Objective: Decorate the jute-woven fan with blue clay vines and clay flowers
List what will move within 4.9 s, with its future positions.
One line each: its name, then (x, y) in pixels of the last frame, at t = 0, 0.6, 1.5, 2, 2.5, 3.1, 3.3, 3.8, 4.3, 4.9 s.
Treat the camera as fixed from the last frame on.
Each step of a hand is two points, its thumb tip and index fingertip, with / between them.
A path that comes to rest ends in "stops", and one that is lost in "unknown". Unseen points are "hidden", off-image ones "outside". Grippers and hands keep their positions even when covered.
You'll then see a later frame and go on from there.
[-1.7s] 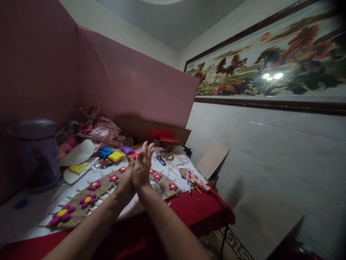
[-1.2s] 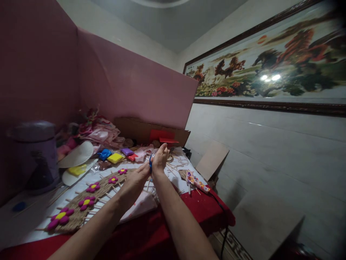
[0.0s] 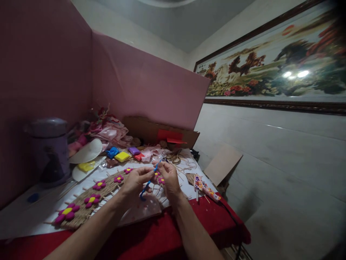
thin blue clay strand: (150, 181) (152, 178) (151, 176) (153, 176) (157, 175) (157, 174) (157, 174) (156, 173) (152, 177) (154, 176)
left hand: (157, 172)/(156, 174) (157, 173)/(155, 177) (160, 180)/(159, 170) (159, 175)/(162, 169) (161, 177)/(161, 179) (162, 174)/(161, 171) (161, 173)/(160, 176) (160, 171)/(160, 171) (157, 169)/(159, 170) (161, 174)/(160, 174)
right hand: (157, 163)/(153, 164) (157, 167)/(154, 166) (161, 164)/(159, 165) (166, 163)/(164, 164) (166, 163)/(164, 165) (163, 164)/(161, 165) (160, 166)/(158, 166) stops

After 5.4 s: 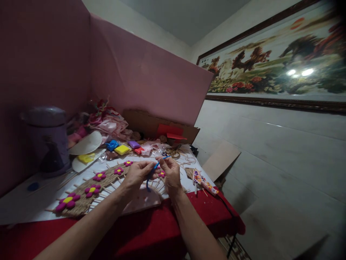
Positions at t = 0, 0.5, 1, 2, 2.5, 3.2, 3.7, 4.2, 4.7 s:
thin blue clay strand: (152, 170) (153, 169) (153, 168) (149, 170) (150, 170) (150, 167) (154, 165) (161, 165) (163, 167)
left hand: (160, 164)/(160, 167) (159, 163)/(159, 169) (159, 163)/(159, 162) (157, 161)/(157, 167) (158, 162)/(156, 169) (157, 157)/(156, 164) (165, 153)/(161, 162) (172, 156)/(169, 163) (172, 155)/(169, 164)
right hand: (160, 158)/(158, 160) (160, 159)/(158, 161) (161, 158)/(158, 160) (157, 161)/(156, 160) (156, 162)/(155, 160) (158, 160)/(155, 157) (166, 156)/(162, 153) (172, 158)/(171, 155) (171, 160)/(171, 154)

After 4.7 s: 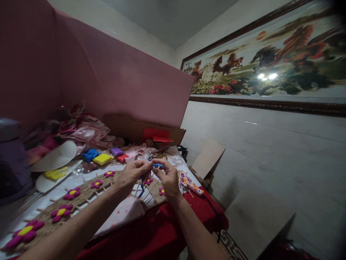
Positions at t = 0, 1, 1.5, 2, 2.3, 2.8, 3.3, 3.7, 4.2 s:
thin blue clay strand: (144, 176) (145, 177) (145, 180) (146, 180) (147, 180) (149, 180) stops
left hand: (153, 164)/(150, 173) (153, 163)/(151, 173) (157, 166)/(153, 174) (159, 168)/(155, 176) (160, 170)/(156, 174) (160, 167)/(159, 177) (161, 167)/(161, 173) (164, 171)/(160, 178) (162, 173)/(159, 177)
right hand: (153, 168)/(153, 162) (158, 168)/(156, 164) (159, 167)/(156, 166) (160, 169)/(158, 167) (160, 173)/(159, 169) (163, 170)/(162, 170) (163, 172)/(162, 172) (162, 173)/(160, 171) (161, 172)/(159, 170)

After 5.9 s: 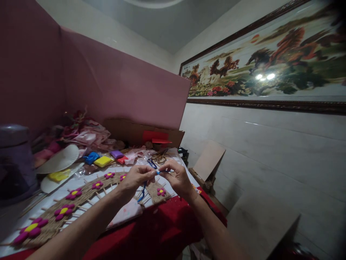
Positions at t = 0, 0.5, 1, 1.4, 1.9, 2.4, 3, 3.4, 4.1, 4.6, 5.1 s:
thin blue clay strand: (146, 182) (146, 181) (143, 178) (139, 175) (129, 175) (134, 179) (135, 180) (135, 181) (132, 179) (130, 178) (128, 182)
left hand: (159, 172)/(155, 179) (159, 169)/(154, 178) (155, 167)/(152, 174) (146, 161)/(146, 169) (142, 160)/(141, 166) (138, 164)/(139, 172) (138, 167)/(139, 174) (139, 166)/(140, 173) (139, 168)/(142, 164) (139, 167)/(140, 165) (141, 168)/(141, 166)
right hand: (160, 173)/(160, 172) (160, 172)/(159, 171) (155, 167)/(154, 168) (149, 161)/(148, 163) (142, 158)/(141, 159) (141, 165)/(141, 164) (143, 167)/(141, 166) (143, 166)/(142, 167) (143, 166)/(144, 166) (143, 165)/(144, 164) (140, 169)/(142, 167)

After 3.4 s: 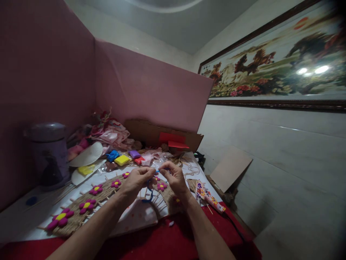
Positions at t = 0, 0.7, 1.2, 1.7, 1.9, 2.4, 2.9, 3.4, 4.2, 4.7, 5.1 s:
left hand: (156, 169)/(157, 177) (156, 171)/(159, 167) (156, 170)/(157, 167) (159, 172)/(158, 170) (160, 173)/(158, 171) (159, 172)/(157, 172) (158, 173)/(158, 174) (156, 170)/(156, 174) (157, 170)/(157, 174) (158, 171)/(156, 174) (158, 170)/(156, 177)

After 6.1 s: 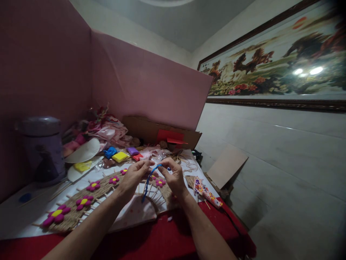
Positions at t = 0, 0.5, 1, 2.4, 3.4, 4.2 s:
thin blue clay strand: (149, 176) (145, 178) (144, 178) (146, 177) (176, 175) (154, 162)
left hand: (152, 162)/(155, 165) (154, 165)/(155, 166) (154, 166)/(153, 172) (155, 170)/(156, 163) (174, 176)/(174, 173) (152, 163)/(151, 159)
right hand: (158, 167)/(158, 168) (158, 168)/(156, 166) (155, 171)/(157, 166) (161, 163)/(161, 163) (181, 184)/(179, 182) (204, 197)/(205, 185)

